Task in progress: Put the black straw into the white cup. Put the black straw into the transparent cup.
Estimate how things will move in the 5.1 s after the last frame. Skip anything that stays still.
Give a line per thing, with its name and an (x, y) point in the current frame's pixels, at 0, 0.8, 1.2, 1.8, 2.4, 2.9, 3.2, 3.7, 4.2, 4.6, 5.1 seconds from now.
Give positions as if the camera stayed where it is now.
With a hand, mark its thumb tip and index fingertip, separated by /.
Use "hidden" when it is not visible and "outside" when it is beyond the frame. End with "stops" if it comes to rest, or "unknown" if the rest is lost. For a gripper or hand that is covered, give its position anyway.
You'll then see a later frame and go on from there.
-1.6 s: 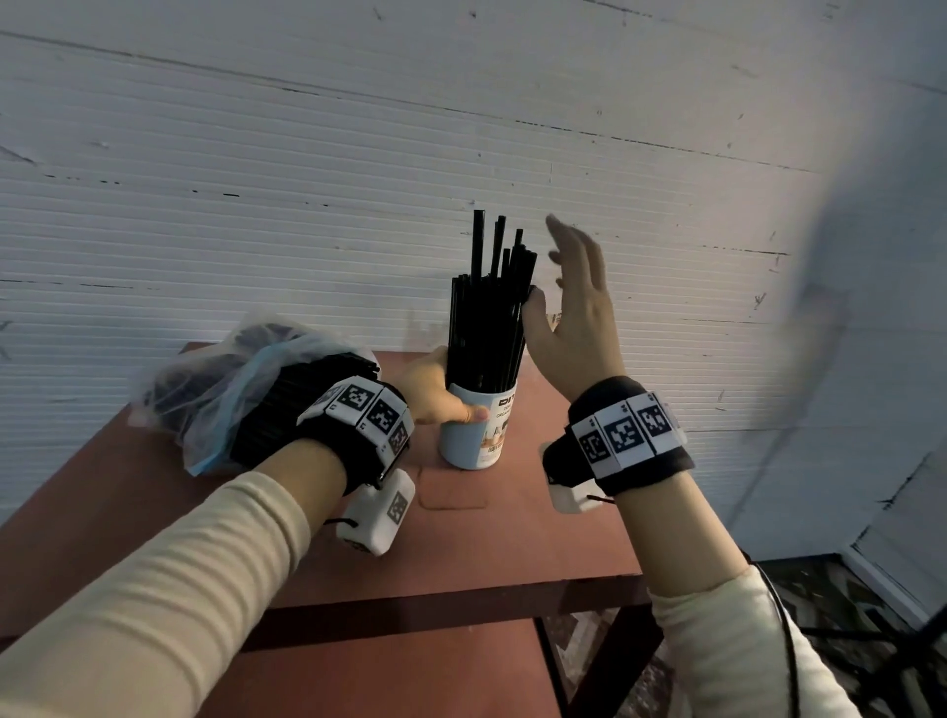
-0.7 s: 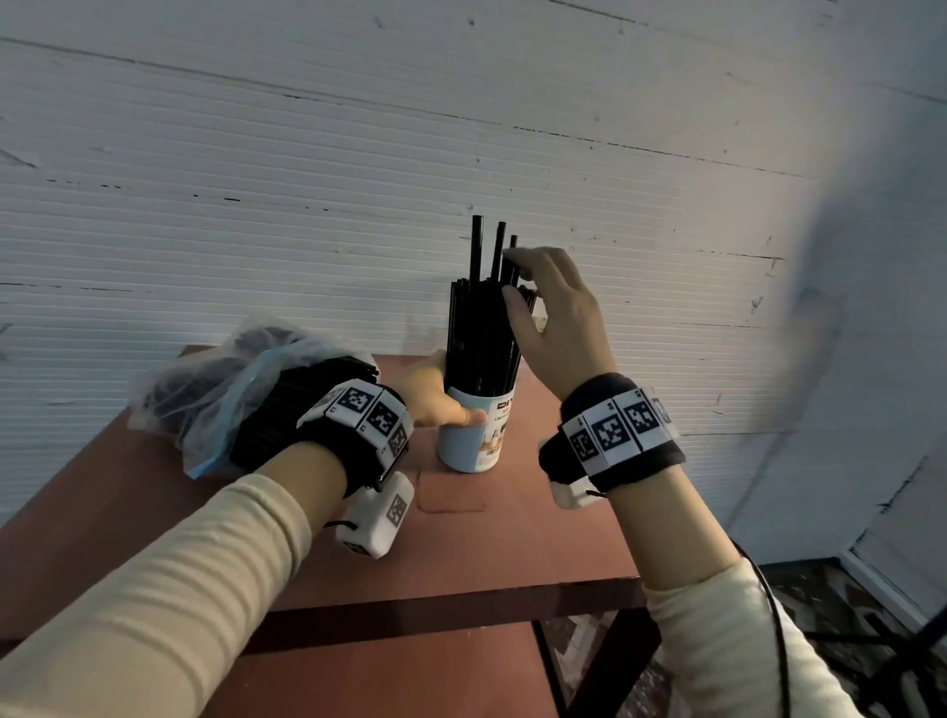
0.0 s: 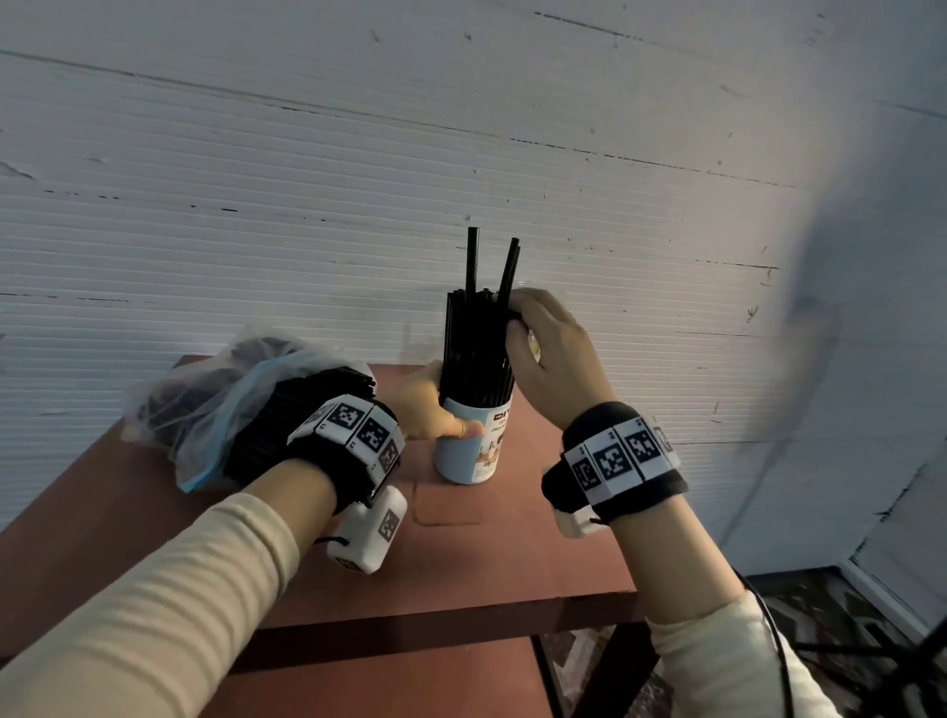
white cup: (472, 443) (470, 445) (465, 443) (463, 439) (458, 442) (412, 407) (402, 365) (398, 351) stops
transparent cup: hidden hidden hidden hidden hidden hidden (464, 325) (464, 325) (464, 325) (460, 322) (438, 366)
bunch of black straws: (479, 343) (475, 346) (473, 346) (470, 344) (474, 350) (428, 324) (414, 296) (406, 288) stops
left hand: (479, 429)/(464, 380) (484, 440)/(466, 388) (470, 426)/(450, 383) (485, 416)/(450, 376) (327, 344)/(329, 321) (265, 395)/(303, 373) (277, 362)/(315, 342) (288, 343)/(329, 328) (307, 339)/(346, 325) (314, 339)/(350, 327) (291, 390)/(339, 364)
right hand: (513, 320)/(499, 302) (483, 315)/(490, 250) (493, 307)/(481, 250) (471, 347)/(486, 279) (449, 403)/(494, 366) (411, 383)/(438, 354) (400, 344)/(426, 336) (397, 339)/(434, 327) (441, 309)/(508, 303) (453, 315)/(501, 319) (448, 351)/(507, 333)

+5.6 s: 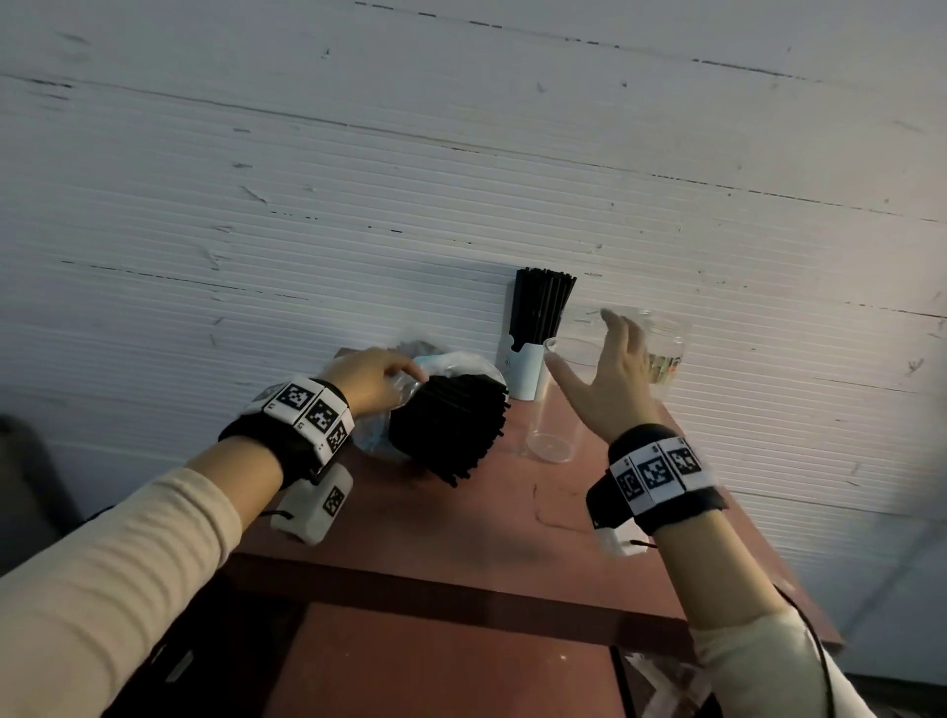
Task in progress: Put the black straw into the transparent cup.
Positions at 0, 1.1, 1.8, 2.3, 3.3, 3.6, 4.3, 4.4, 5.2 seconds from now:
transparent cup: (558, 407) (558, 407) (558, 407) (558, 407) (558, 407) (558, 407) (558, 407) (558, 407) (580, 408)
bunch of black straws: hidden (412, 387) (462, 387) (541, 369) (603, 434) (596, 436) (684, 348) (716, 297) (590, 373)
left hand: (400, 393)/(426, 381) (388, 363)/(421, 340) (454, 409)/(475, 374) (528, 386)/(520, 376) (622, 437)/(622, 404) (605, 471)/(603, 467) (664, 411)/(646, 370) (659, 377)/(629, 315) (628, 380)/(586, 355)
right hand: (547, 355)/(598, 314) (425, 386)/(406, 374) (467, 397)/(443, 388) (512, 380)/(499, 341) (578, 365)/(578, 289) (579, 369)/(571, 338) (623, 327)/(632, 330) (652, 285)/(661, 290) (564, 335)/(590, 348)

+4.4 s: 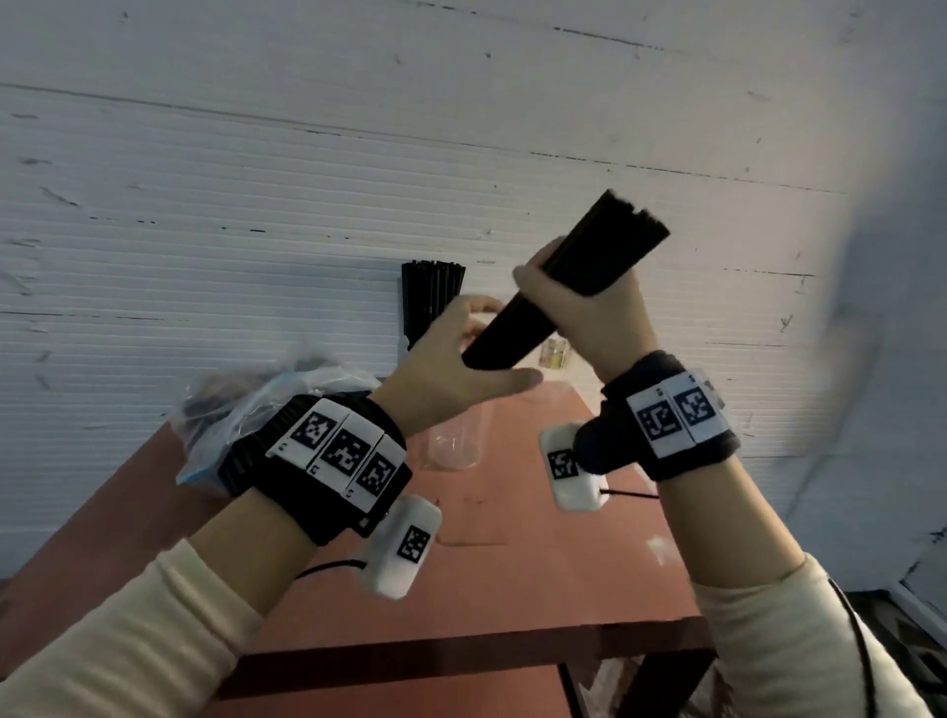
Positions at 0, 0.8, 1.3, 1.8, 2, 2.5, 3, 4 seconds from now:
bunch of black straws: (562, 284) (467, 378) stops
bunch of black straws: hidden hidden hidden hidden (286, 405) (290, 409) (300, 397) (427, 391)
left hand: (538, 373)/(505, 307) (517, 375)/(480, 351) (356, 364)/(375, 329) (265, 418)/(282, 402) (237, 388)/(279, 366) (239, 385)/(281, 355) (251, 388)/(277, 361) (421, 398)/(414, 400)
right hand: (517, 272)/(526, 278) (446, 334)/(481, 343) (384, 335)/(393, 322) (311, 415)/(314, 416) (285, 412)/(303, 414) (293, 405)/(274, 391) (309, 413)/(289, 402) (442, 408)/(399, 366)

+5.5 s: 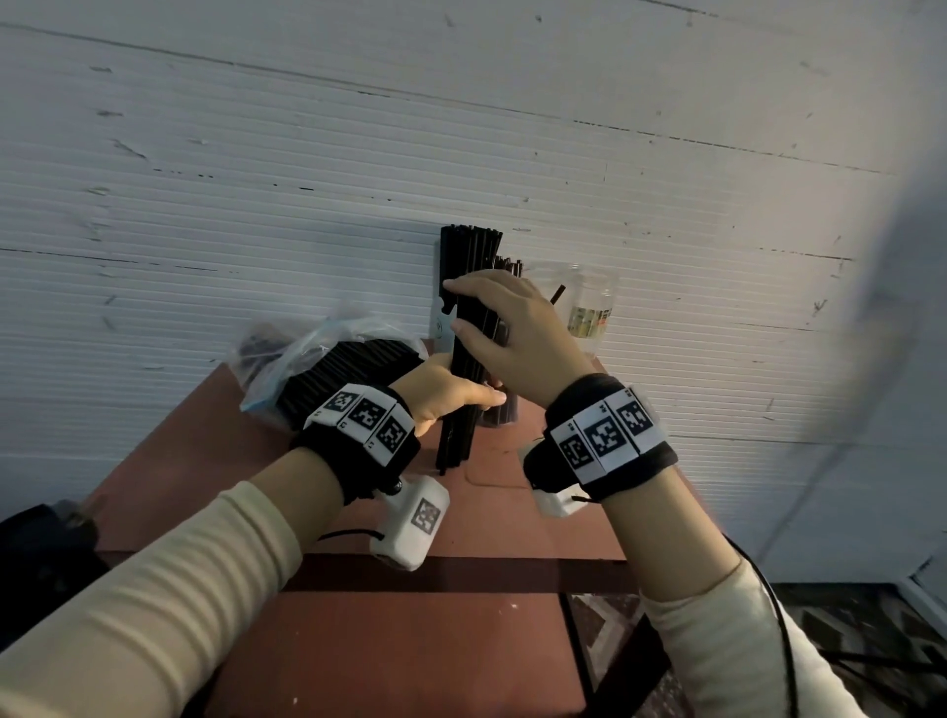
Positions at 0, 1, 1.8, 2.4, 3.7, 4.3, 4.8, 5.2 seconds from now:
transparent cup: (503, 397) (503, 397) (507, 364) (505, 364) (489, 362) stops
bunch of black straws: (466, 378) (582, 254) (528, 310) (508, 326) (511, 318) stops
bunch of black straws: hidden hidden hidden hidden (332, 368) (340, 365) (393, 372) (461, 360)
left hand: (514, 397)/(502, 390) (562, 328)/(495, 244) (534, 340)/(495, 296) (526, 349)/(472, 288) (281, 346)/(326, 321) (299, 349)/(329, 325) (380, 396)/(406, 344) (451, 372)/(426, 376)
right hand: (457, 315)/(447, 280) (557, 229)/(562, 236) (513, 254)/(524, 268) (512, 252)/(510, 223) (342, 371)/(316, 355) (356, 376)/(321, 363) (419, 400)/(379, 384) (462, 377)/(423, 344)

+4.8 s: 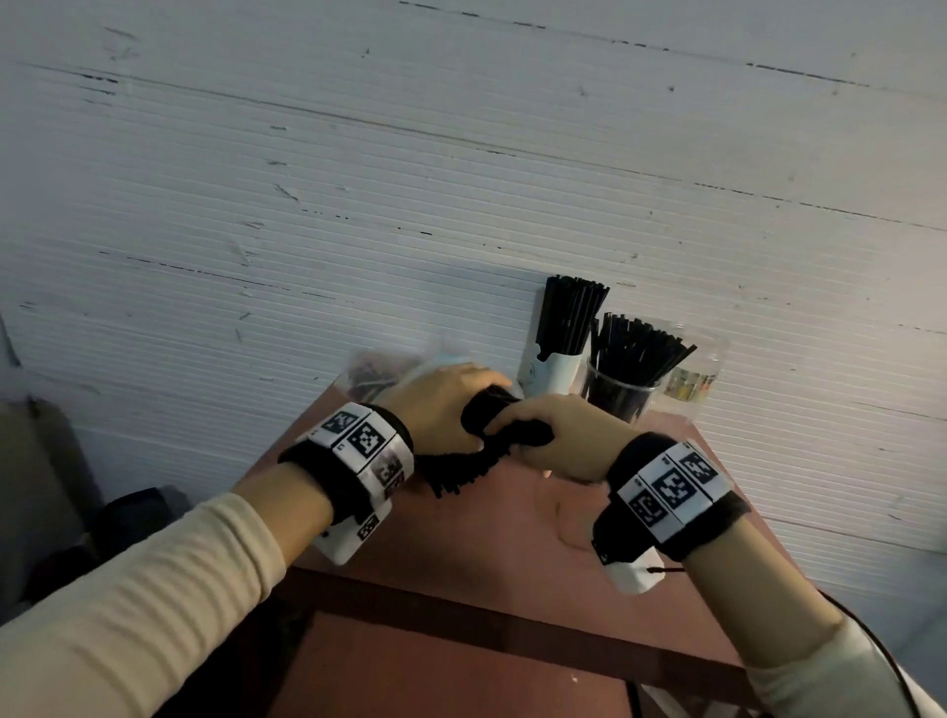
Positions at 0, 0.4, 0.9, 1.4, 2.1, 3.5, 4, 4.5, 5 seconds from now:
transparent cup: (616, 403) (616, 403) (616, 403) (616, 403) hidden (628, 419) (630, 419) (623, 431) (623, 431)
bunch of black straws: (500, 419) (581, 419) (619, 382) (587, 433) (633, 428) (642, 356) (644, 357) (634, 375) (634, 375)
left hand: (484, 440)/(513, 392) (558, 427)/(531, 426) (641, 381)/(609, 411) (621, 444)/(611, 451) (662, 491)/(636, 489) (647, 404)/(617, 356) (647, 404)/(610, 354) (543, 385)/(555, 343) (428, 401)/(447, 390)
right hand: (524, 451)/(486, 429) (579, 437)/(544, 400) (628, 290)/(630, 241) (581, 363)/(566, 325) (580, 436)/(574, 414) (630, 309)/(616, 290) (634, 305)/(625, 336) (591, 321)/(575, 304) (428, 413)/(431, 411)

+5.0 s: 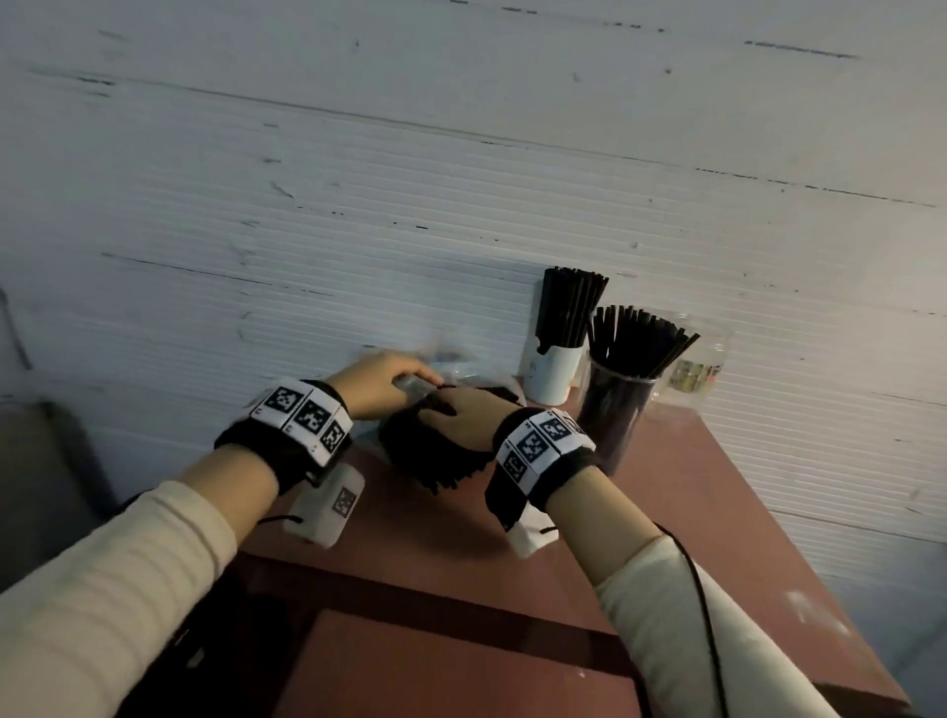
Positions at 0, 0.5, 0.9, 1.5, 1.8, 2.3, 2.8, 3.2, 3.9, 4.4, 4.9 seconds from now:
transparent cup: (611, 415) (611, 415) (611, 415) (611, 415) (611, 415) (611, 415) (611, 415) (611, 415) hidden hidden (638, 417)
bunch of black straws: hidden (437, 396) (438, 392) (466, 388) (505, 403) (585, 342) (570, 421) (565, 421) (589, 416) (604, 401) (703, 280)
left hand: (423, 396)/(442, 385) (405, 370)/(442, 348) (404, 373)/(443, 348) (423, 393)/(450, 359) (493, 445)/(510, 375) (583, 373)/(563, 383) (609, 447)/(605, 434) (613, 438)/(591, 458) (622, 445)/(621, 460) (638, 437)/(631, 441) (680, 378)/(604, 319)
right hand: (423, 409)/(427, 406) (437, 394)/(430, 382) (439, 396)/(422, 383) (473, 410)/(453, 388) (508, 424)/(481, 405) (582, 328)/(581, 283) (569, 360)/(555, 339) (565, 361)/(556, 343) (567, 395)/(623, 316) (568, 400)/(589, 380) (672, 265)/(685, 284)

